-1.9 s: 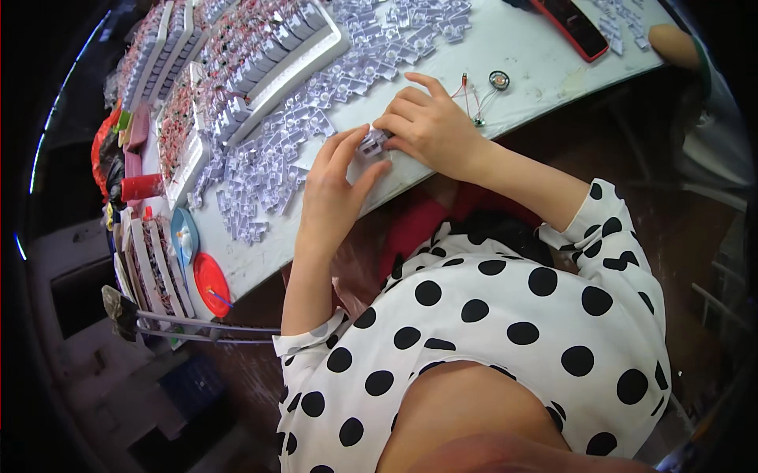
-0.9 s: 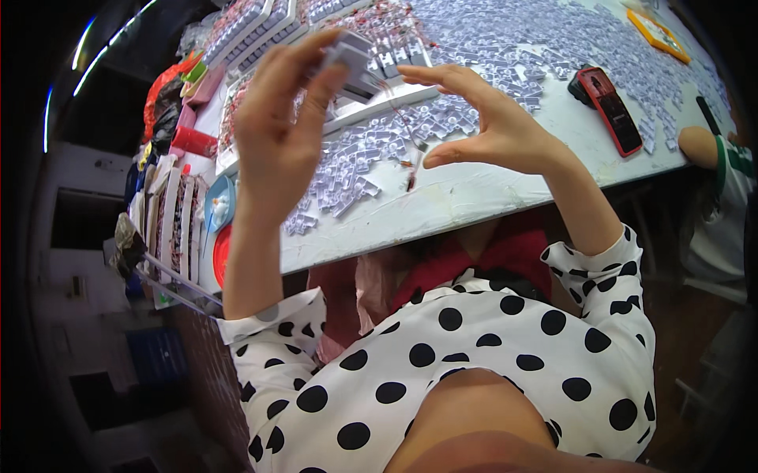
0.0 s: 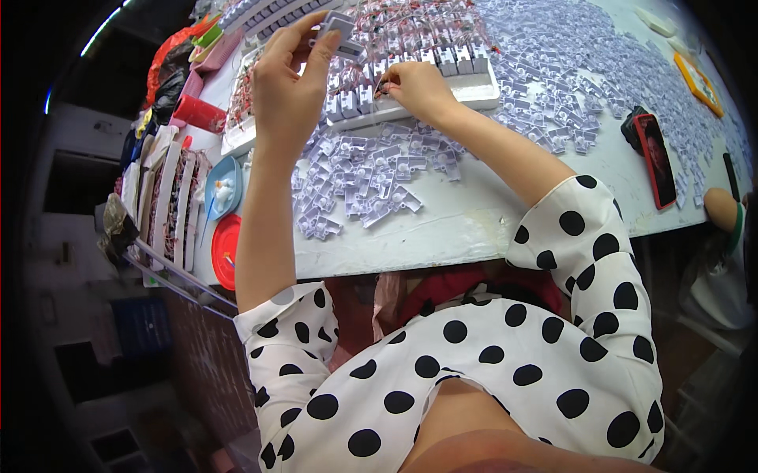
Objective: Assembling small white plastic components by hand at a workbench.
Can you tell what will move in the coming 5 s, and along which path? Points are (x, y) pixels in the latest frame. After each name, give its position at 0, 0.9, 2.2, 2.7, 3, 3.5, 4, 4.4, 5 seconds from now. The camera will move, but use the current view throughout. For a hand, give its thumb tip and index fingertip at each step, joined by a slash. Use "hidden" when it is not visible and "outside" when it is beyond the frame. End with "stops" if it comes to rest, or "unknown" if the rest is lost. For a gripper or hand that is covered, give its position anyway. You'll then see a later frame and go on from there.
white plastic battery box with wires and small speaker: (341, 35) (328, 68) (298, 42) (363, 86) (371, 90) (365, 92) (367, 90) (361, 89) (359, 91)
left hand: (330, 39)/(324, 15) (316, 78)/(305, 58) (302, 53)/(286, 37) (369, 92)/(360, 71) (385, 96)/(371, 84) (378, 95)/(358, 91) (377, 96)/(359, 91) (370, 94)/(354, 88) (371, 98)/(355, 92)
right hand: (386, 87)/(383, 82) (378, 85)/(392, 86) (408, 94)/(379, 90) (378, 68)/(362, 67) (372, 67)/(363, 67) (382, 70)/(375, 62) (380, 88)/(377, 87) (381, 94)/(376, 93) (381, 97)/(378, 95)

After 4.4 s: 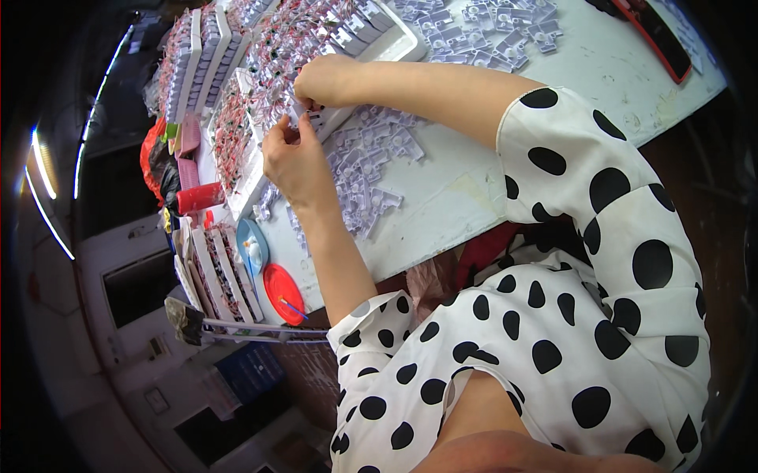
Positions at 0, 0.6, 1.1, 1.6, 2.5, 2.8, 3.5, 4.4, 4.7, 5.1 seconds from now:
left hand: (302, 118)/(288, 121) (306, 120)/(291, 122) (308, 112)/(291, 116) (319, 105)/(299, 111) (383, 196)/(370, 184) (417, 213)/(409, 198) (420, 213)/(413, 200) (429, 214)/(423, 200) (473, 455)/(502, 402) outside
right hand: (320, 104)/(317, 106) (323, 106)/(320, 105) (323, 96)/(312, 102) (317, 83)/(305, 83) (483, 157)/(453, 152) (478, 175)/(451, 168) (478, 189)/(459, 176) (479, 184)/(457, 175) (478, 177)/(452, 173) (489, 174)/(461, 171)

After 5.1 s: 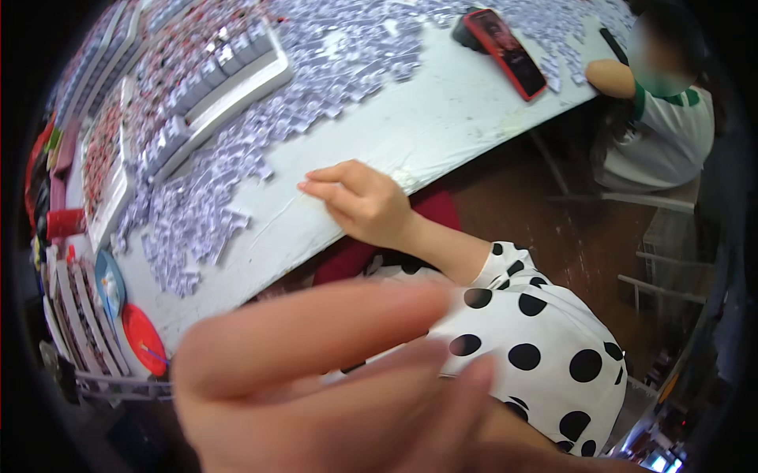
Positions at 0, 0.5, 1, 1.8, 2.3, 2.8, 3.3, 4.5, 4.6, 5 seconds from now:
left hand: outside/(583, 430) (298, 233)/(292, 207) (309, 221)/(296, 202) stops
right hand: (332, 192)/(305, 187) (327, 200)/(298, 189) (322, 204)/(299, 188) stops

